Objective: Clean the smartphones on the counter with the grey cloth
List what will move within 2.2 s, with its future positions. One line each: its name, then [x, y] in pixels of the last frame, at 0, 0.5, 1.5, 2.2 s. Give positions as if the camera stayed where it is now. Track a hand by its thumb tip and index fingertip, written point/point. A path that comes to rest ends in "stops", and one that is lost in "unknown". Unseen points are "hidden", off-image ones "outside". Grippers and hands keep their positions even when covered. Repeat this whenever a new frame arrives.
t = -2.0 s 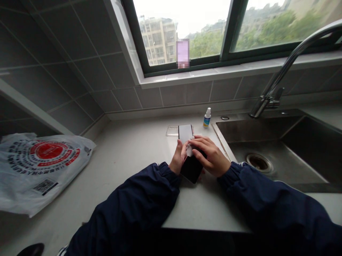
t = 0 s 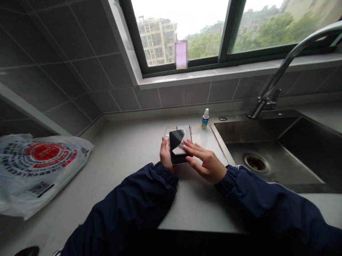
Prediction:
pink-backed smartphone: [178, 146] [180, 147] [180, 142] [186, 135]
grey cloth: [180, 148] [182, 150] [188, 150] [195, 152]
left hand: [165, 137]/[177, 132] [163, 136]/[180, 134] [179, 137]/[174, 133] [181, 138]/[175, 134]
right hand: [187, 159]/[180, 145] [185, 169]/[174, 156] [191, 157]/[182, 145] [196, 140]/[197, 139]

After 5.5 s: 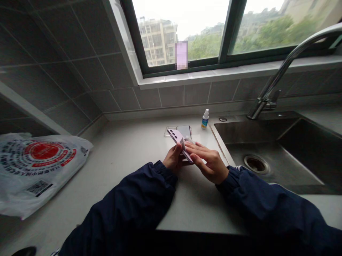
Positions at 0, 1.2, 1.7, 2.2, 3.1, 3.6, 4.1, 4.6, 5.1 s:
pink-backed smartphone: [180, 144] [190, 153] [176, 141] [185, 148] [178, 143] [183, 146] [189, 155] [189, 152] [184, 148]
grey cloth: [185, 145] [191, 133] [189, 147] [188, 136] [181, 146] [177, 146] [181, 136] [189, 133] [193, 145]
left hand: [179, 142]/[190, 143] [189, 150]/[197, 153] [174, 137]/[182, 139] [188, 150]/[194, 148] [171, 138]/[187, 139] [175, 141]/[190, 144] [184, 143]/[197, 139] [186, 142]/[198, 147] [179, 141]/[193, 148]
right hand: [191, 156]/[182, 148] [191, 159]/[190, 132] [193, 149]/[184, 147] [188, 159]/[186, 136] [195, 164]/[181, 149] [192, 172]/[178, 149] [191, 164]/[185, 138] [191, 152]/[189, 133] [196, 146]/[190, 136]

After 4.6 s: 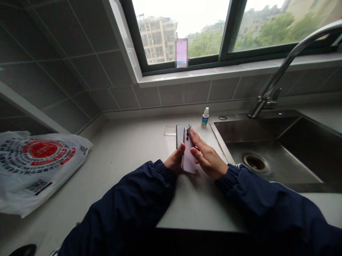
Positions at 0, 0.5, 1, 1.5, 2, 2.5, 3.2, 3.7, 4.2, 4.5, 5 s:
pink-backed smartphone: [189, 151] [183, 146] [164, 133] [164, 134] [166, 136] [165, 136] [165, 136] [160, 137] stops
large black smartphone: [180, 136] [180, 136] [180, 136] [180, 136] [180, 136] [180, 136] [183, 139] [182, 138] [184, 138] [181, 135] [177, 144]
grey cloth: [189, 131] [190, 144] [192, 157] [189, 162] [186, 165] [187, 169] stops
left hand: [185, 140]/[198, 146] [178, 139]/[192, 146] [164, 127]/[169, 132] [170, 141]/[159, 130] [170, 142]/[161, 130] [168, 139]/[161, 130] [171, 138]/[160, 129] [178, 139]/[178, 134] [179, 137]/[173, 128] [172, 131]/[177, 128] [169, 135]/[183, 132]
right hand: [190, 150]/[188, 131] [195, 144]/[189, 135] [195, 151]/[186, 147] [194, 155]/[183, 151] [192, 160]/[180, 157] [191, 157]/[180, 152] [183, 147]/[189, 134] [181, 139]/[190, 128] [188, 133]/[193, 127] [185, 133]/[186, 130] [186, 131]/[187, 138]

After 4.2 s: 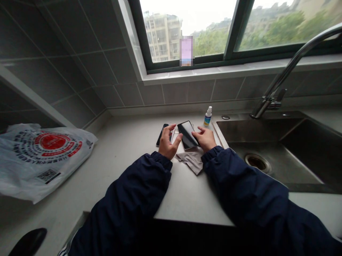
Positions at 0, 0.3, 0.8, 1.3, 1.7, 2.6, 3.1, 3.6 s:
large black smartphone: [188, 135] [185, 131] [182, 140] [180, 141] stops
small white spray bottle: [208, 117] [208, 117] [208, 117] [208, 116] [207, 117] [201, 145] [197, 142] [197, 142]
left hand: [182, 135]/[176, 125] [175, 128]/[180, 126] [172, 132]/[186, 130] [168, 130]/[188, 132] stops
right hand: [190, 131]/[195, 126] [188, 131]/[189, 128] [189, 129]/[190, 135] [201, 124]/[201, 117] [203, 121]/[201, 117] [194, 137]/[191, 134] [190, 141]/[189, 130] [190, 140]/[188, 134]

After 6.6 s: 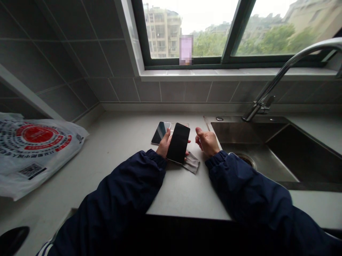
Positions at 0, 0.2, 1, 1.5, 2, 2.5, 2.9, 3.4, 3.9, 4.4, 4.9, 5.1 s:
small white spray bottle: [200, 140] [200, 141] [196, 144] [198, 141] [206, 137] [197, 145] [205, 139] [200, 141] [207, 138] [208, 139] [202, 134] [200, 134]
right hand: [197, 128]/[195, 144] [198, 128]/[196, 145] [191, 134]/[194, 150] [195, 129]/[197, 146] [203, 123]/[201, 139] [191, 133]/[196, 148] [201, 123]/[201, 139] [193, 131]/[196, 145] [200, 125]/[201, 139] [201, 124]/[202, 138] [196, 135]/[197, 132] [196, 134]/[197, 130]

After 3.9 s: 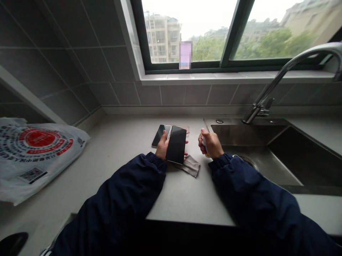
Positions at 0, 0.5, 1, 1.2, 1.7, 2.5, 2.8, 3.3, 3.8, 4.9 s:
grey cloth: [191, 166] [191, 166] [191, 166] [191, 166] [191, 166] [189, 166] [192, 141] [203, 136] [203, 124] [183, 132]
small white spray bottle: [204, 143] [205, 144] [201, 138] [199, 138] [196, 119] stops
right hand: [200, 128]/[201, 143] [201, 128]/[202, 141] [196, 138]/[197, 135] [196, 138]/[197, 133] [197, 137]/[199, 134] [186, 158]/[192, 158] [196, 136]/[200, 141] [206, 127]/[208, 132] [200, 129]/[203, 124] [183, 147]/[179, 134]

